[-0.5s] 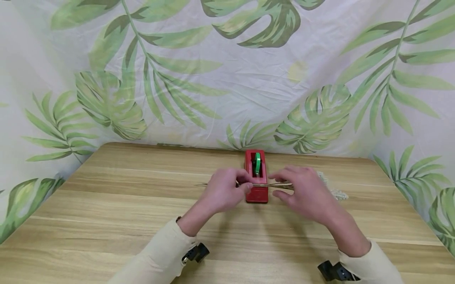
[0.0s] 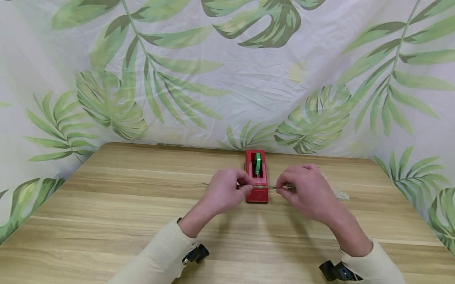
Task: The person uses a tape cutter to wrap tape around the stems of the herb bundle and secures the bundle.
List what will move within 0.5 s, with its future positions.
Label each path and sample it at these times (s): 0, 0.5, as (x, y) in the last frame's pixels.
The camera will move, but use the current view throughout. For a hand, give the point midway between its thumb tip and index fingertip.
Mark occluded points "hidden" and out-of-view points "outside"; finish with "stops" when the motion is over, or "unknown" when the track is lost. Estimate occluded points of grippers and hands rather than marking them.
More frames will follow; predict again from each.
dried herb bundle: (280, 188) (277, 207)
left hand: (243, 188) (241, 206)
right hand: (269, 191) (272, 211)

